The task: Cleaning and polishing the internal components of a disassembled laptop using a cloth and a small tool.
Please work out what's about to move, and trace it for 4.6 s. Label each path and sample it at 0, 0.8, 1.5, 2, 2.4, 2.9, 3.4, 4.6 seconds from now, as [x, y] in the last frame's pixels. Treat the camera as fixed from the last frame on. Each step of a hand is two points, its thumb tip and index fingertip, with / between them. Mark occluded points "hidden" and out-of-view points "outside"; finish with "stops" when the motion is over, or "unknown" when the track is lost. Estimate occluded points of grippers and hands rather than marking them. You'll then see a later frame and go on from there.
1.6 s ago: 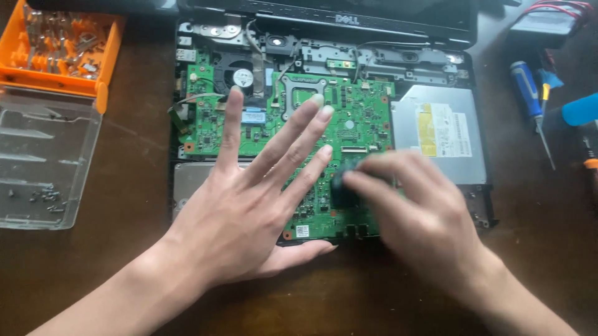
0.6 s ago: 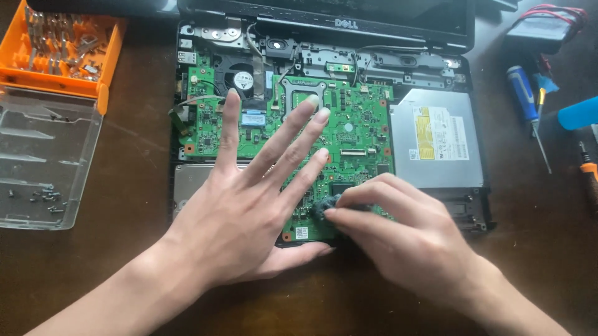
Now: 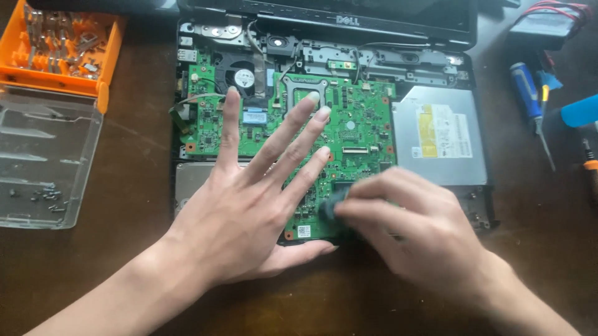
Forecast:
dark blue-gray cleaning cloth: [331, 207] [356, 181] [337, 205] [354, 188] [347, 182] [344, 208] [345, 188] [368, 218]
right hand: [350, 211]/[341, 204] [361, 196]/[360, 176] [346, 206]/[348, 197] [364, 192]/[362, 189] [354, 186]/[360, 186] [350, 208]/[356, 207] [353, 191]/[357, 191] [350, 203]/[350, 205]

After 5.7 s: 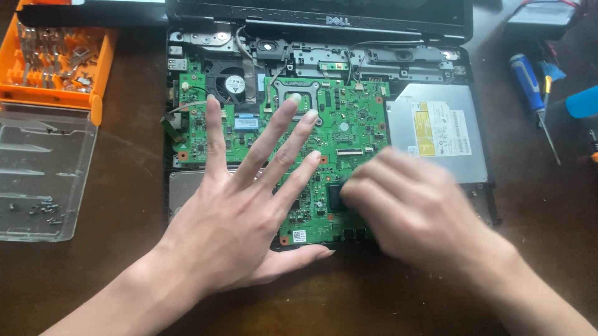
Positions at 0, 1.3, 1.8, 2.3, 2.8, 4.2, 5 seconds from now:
dark blue-gray cleaning cloth: [342, 196] [412, 169] [383, 171] [347, 193] [331, 188] [285, 180] [308, 172]
left hand: [334, 256]/[321, 148] [331, 255]/[360, 189] [333, 254]/[364, 174] [332, 253]/[320, 139] [327, 258]/[304, 132] [271, 255]/[242, 99] [270, 253]/[246, 100]
right hand: [358, 188]/[355, 195] [383, 188]/[415, 140] [393, 174]/[382, 157] [345, 213]/[334, 202] [343, 196]/[341, 193] [289, 176]/[283, 169] [319, 182]/[314, 169]

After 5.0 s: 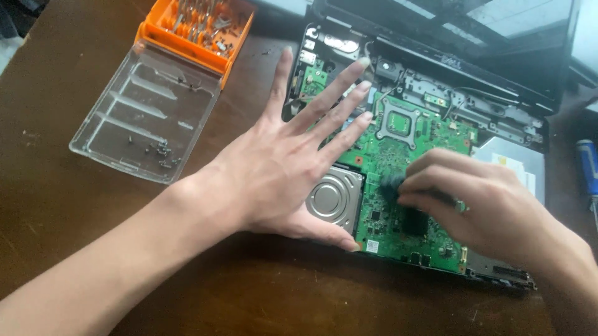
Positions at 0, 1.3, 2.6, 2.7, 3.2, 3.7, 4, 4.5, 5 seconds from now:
dark blue-gray cleaning cloth: [396, 189] [392, 170] [389, 249] [394, 246] [423, 217] [409, 220] [454, 227] [455, 212] [454, 211]
right hand: [405, 202]/[403, 188] [408, 178]/[394, 168] [410, 306]/[390, 270] [423, 284]/[402, 260] [435, 235]/[427, 218] [421, 240]/[415, 228] [470, 245]/[457, 231] [465, 232]/[463, 219] [470, 226]/[462, 216]

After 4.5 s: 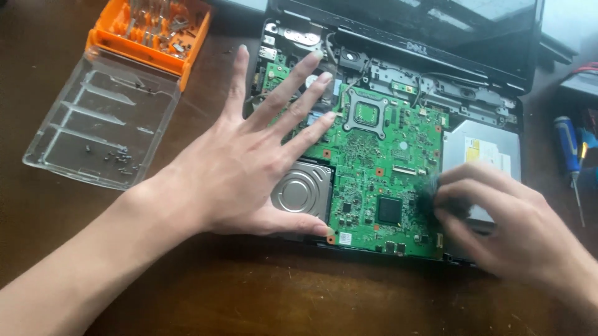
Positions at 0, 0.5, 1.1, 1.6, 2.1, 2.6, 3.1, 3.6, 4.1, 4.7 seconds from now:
dark blue-gray cleaning cloth: [430, 200] [429, 198] [412, 235] [427, 212] [427, 155] [441, 130] [428, 132] [413, 142] [397, 106] [423, 144]
left hand: [330, 240]/[336, 110] [330, 241]/[335, 110] [328, 241]/[335, 110] [329, 240]/[336, 110] [332, 236]/[335, 109] [332, 229]/[338, 109] stops
right hand: [441, 219]/[438, 206] [444, 213]/[437, 203] [431, 253]/[425, 241] [445, 239]/[435, 223] [438, 165]/[434, 152] [455, 148]/[445, 142] [442, 127]/[432, 121] [435, 145]/[413, 138] [405, 87]/[393, 94] [447, 124]/[454, 133]

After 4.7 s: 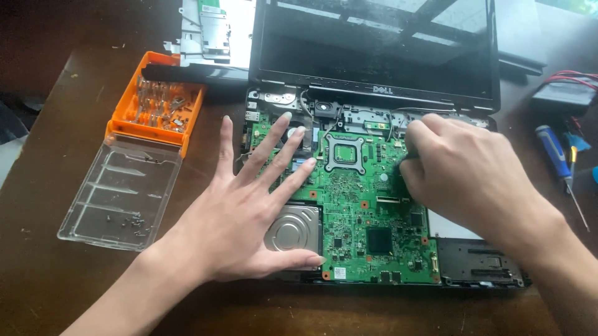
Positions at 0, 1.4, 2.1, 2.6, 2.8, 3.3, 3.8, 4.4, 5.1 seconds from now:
dark blue-gray cleaning cloth: [400, 174] [425, 155] [376, 148] [340, 142] [351, 135] [336, 151] [336, 151] [329, 140] [347, 164]
left hand: [322, 264]/[314, 157] [322, 263]/[314, 158] [323, 263]/[313, 159] [323, 263]/[312, 156] [323, 264]/[312, 156] [324, 263]/[311, 155] [322, 263]/[311, 157] [323, 261]/[314, 155] [313, 224]/[280, 117]
right hand: [417, 154]/[426, 161] [432, 161]/[415, 156] [369, 137]/[379, 139] [332, 151]/[321, 123] [342, 154]/[342, 125] [343, 151]/[347, 152] [343, 153]/[347, 152] [330, 152]/[334, 151] [361, 172]/[362, 181]

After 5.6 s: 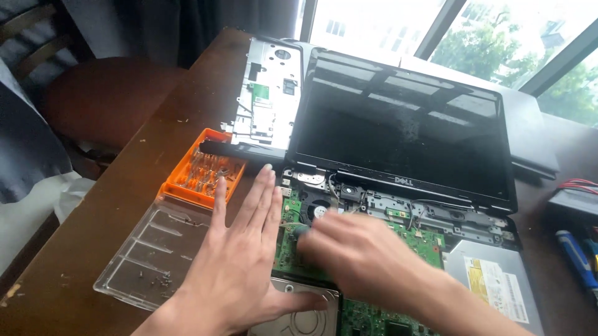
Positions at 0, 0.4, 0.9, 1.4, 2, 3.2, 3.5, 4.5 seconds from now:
dark blue-gray cleaning cloth: [302, 237] [299, 229] [316, 188] [303, 188] [314, 216] [340, 207] [342, 204] [339, 192]
left hand: [328, 310]/[279, 188] [331, 305]/[256, 190] [332, 309]/[248, 186] [330, 303]/[263, 197] [329, 301]/[263, 203] [328, 301]/[278, 202] stops
right hand: [307, 251]/[310, 250] [301, 234]/[299, 235] [310, 202]/[304, 197] [302, 198]/[298, 198] [311, 215]/[308, 216] [339, 214]/[335, 207] [340, 205]/[337, 201] [344, 218]/[337, 199]

